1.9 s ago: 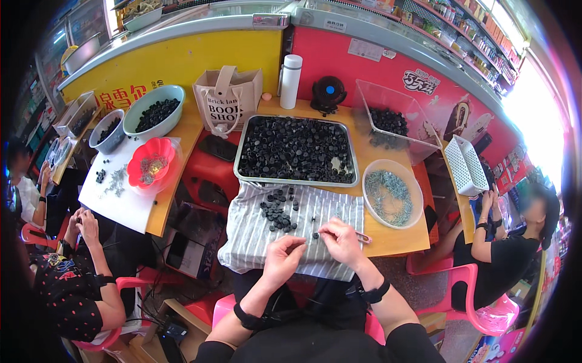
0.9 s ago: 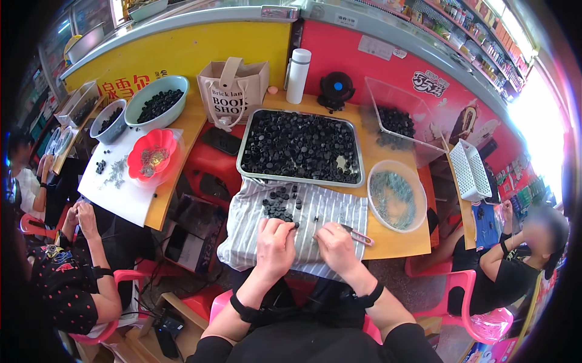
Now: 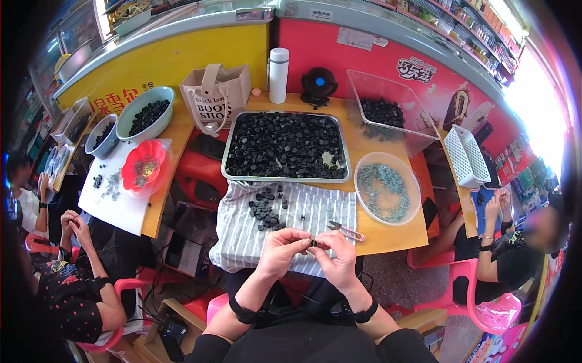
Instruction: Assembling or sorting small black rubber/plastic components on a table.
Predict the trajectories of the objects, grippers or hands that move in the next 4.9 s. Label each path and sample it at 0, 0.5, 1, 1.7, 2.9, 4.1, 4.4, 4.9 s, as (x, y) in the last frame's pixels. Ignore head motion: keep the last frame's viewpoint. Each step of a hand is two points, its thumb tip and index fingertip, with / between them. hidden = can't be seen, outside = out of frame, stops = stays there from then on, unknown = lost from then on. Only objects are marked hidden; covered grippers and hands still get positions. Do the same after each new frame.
left hand: (306, 241)/(308, 237) (307, 244)/(309, 238) (280, 232)/(287, 226) (289, 231)/(292, 227) (294, 246)/(296, 235) (301, 252)/(301, 240) (299, 255)/(301, 241) (297, 258)/(300, 245)
right hand: (313, 249)/(316, 241) (315, 248)/(314, 244) (320, 247)/(319, 243) (326, 242)/(326, 238) (327, 236)/(327, 235) (316, 253)/(318, 247) (315, 254)/(317, 249) (310, 256)/(312, 251)

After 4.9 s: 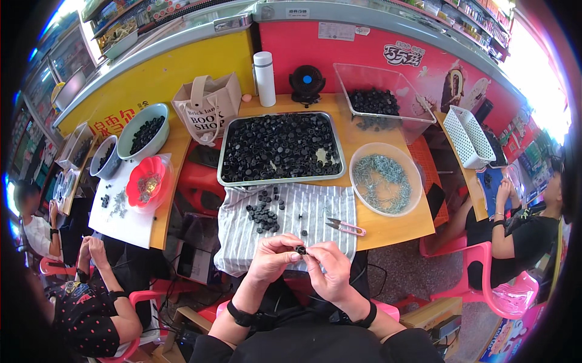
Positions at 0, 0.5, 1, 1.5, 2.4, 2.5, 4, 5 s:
left hand: (297, 258)/(298, 244) (301, 260)/(304, 247) (301, 264)/(304, 250) (302, 263)/(306, 252) (300, 254)/(309, 247) (299, 254)/(309, 247) (297, 246)/(303, 239) (251, 229)/(252, 226)
right hand: (309, 255)/(309, 250) (308, 259)/(312, 254) (308, 264)/(312, 260) (305, 264)/(312, 261) (304, 259)/(316, 252) (304, 259)/(315, 252) (326, 241)/(329, 236) (251, 209)/(252, 205)

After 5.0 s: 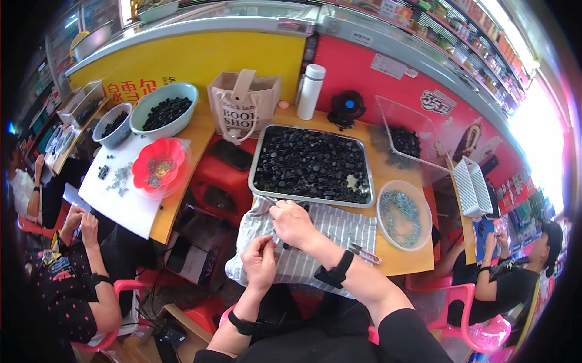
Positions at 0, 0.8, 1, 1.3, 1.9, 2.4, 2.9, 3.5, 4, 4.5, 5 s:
small black plastic insert: (286, 246) (286, 246) (286, 246) (286, 246) (286, 246) (306, 250) (326, 253) (332, 254) (338, 254) (327, 261) (320, 264)
left hand: (270, 241)/(272, 237) (311, 258)/(317, 251) (309, 258)/(315, 251) (310, 258)/(317, 252) (309, 257)/(316, 252) (309, 258)/(316, 252) (307, 256)/(314, 251) (306, 256)/(312, 250) (307, 256)/(313, 251) (306, 260)/(313, 252) (306, 263)/(312, 254)
right hand: (275, 221)/(277, 216) (339, 258)/(342, 252) (344, 244)/(346, 237) (343, 242)/(344, 237) (331, 253)/(332, 252) (328, 256)/(328, 253) (330, 261)/(332, 250) (342, 259)/(343, 255) (341, 259)/(342, 252) (328, 267)/(330, 260) (320, 268)/(322, 259)

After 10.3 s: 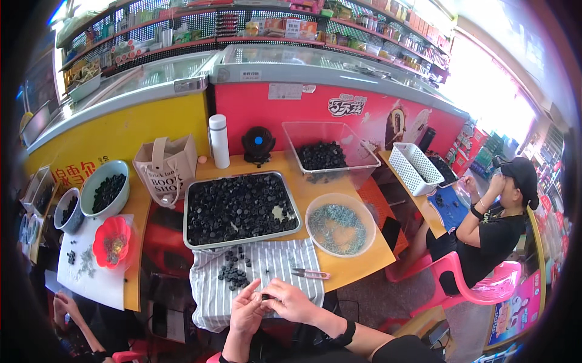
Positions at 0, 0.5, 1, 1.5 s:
left hand: (257, 297)/(258, 281) (262, 294)/(264, 283) (271, 294)/(276, 288) (273, 299)/(279, 293)
right hand: (266, 303)/(262, 293) (308, 229)/(304, 218) (275, 257)/(272, 256) (239, 197)/(235, 182)

